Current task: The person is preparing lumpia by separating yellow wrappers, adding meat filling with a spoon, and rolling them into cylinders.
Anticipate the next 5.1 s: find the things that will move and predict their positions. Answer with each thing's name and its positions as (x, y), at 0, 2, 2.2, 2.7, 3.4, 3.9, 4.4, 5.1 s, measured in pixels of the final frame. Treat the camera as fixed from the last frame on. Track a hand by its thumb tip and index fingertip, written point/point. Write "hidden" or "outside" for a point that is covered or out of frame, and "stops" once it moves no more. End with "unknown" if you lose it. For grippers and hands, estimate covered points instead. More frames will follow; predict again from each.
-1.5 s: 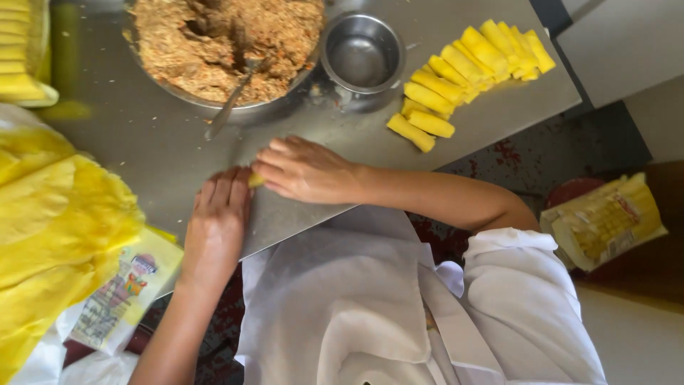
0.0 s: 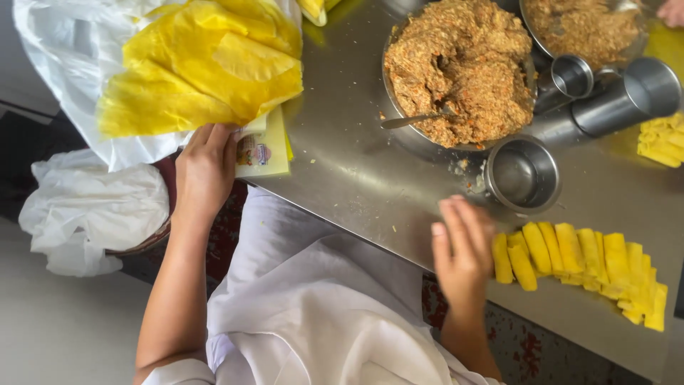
empty chicken lumpia bag: (267, 144) (216, 93) (276, 143) (229, 256) (256, 221) (297, 189) (315, 165) (305, 160)
bunch of yellow lumpia rolls: (513, 263) (513, 263) (513, 263) (513, 263) (513, 263) (513, 263) (498, 274) (393, 231)
left hand: (230, 133)/(232, 136) (75, 88)/(105, 71) (168, 124)/(162, 126) (175, 232)/(174, 238) (309, 261)/(306, 241) (318, 233)/(332, 209) (370, 228)/(378, 217) (375, 235)/(381, 216)
right hand: (436, 224)/(441, 204) (374, 166)/(372, 167) (409, 213)/(408, 216) (331, 308)/(372, 260) (333, 237)/(331, 255) (401, 243)/(407, 240) (484, 282)/(527, 279) (393, 255)/(412, 227)

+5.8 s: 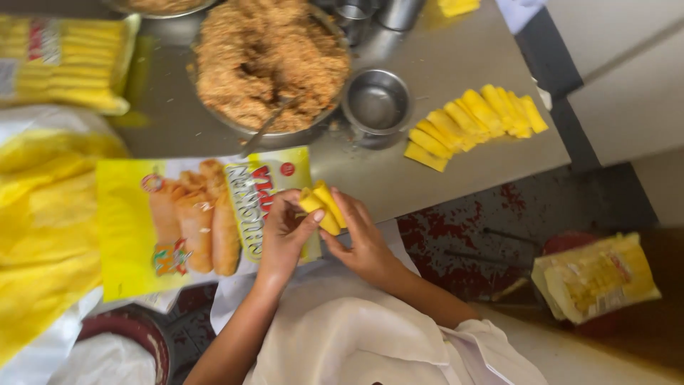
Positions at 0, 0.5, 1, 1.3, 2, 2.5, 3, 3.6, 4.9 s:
empty chicken lumpia bag: (205, 222) (205, 222) (205, 222) (205, 222) (205, 222) (205, 222) (205, 222) (205, 222) (191, 219)
bunch of yellow lumpia rolls: (323, 207) (355, 182) (373, 191) (357, 193) (364, 196) (341, 204) (338, 203) (338, 214) (350, 215)
yellow lumpia roll: (425, 157) (425, 157) (386, 168) (365, 177) (373, 180) (349, 192) (346, 188) (348, 202) (359, 199)
yellow lumpia roll: hidden hidden (469, 128) (469, 128) (410, 153) (373, 172) (365, 172) (365, 190) (352, 193)
yellow lumpia roll: hidden hidden hidden hidden (437, 128) (437, 128) (440, 123) (363, 175) (363, 182)
left hand: (318, 212)/(304, 194) (346, 143)/(358, 142) (371, 158)/(373, 135) (349, 157)/(356, 135) (364, 161)/(361, 139) (337, 164)/(337, 145) (334, 165)/(336, 150) (336, 179)/(334, 159) (308, 220)/(284, 207)
right hand: (323, 232)/(330, 192) (443, 129)/(451, 111) (394, 178)/(397, 153) (419, 161)/(416, 147) (393, 167)/(395, 142) (435, 138)/(442, 123) (450, 132)/(449, 114) (379, 178)/(363, 158) (363, 225)/(368, 177)

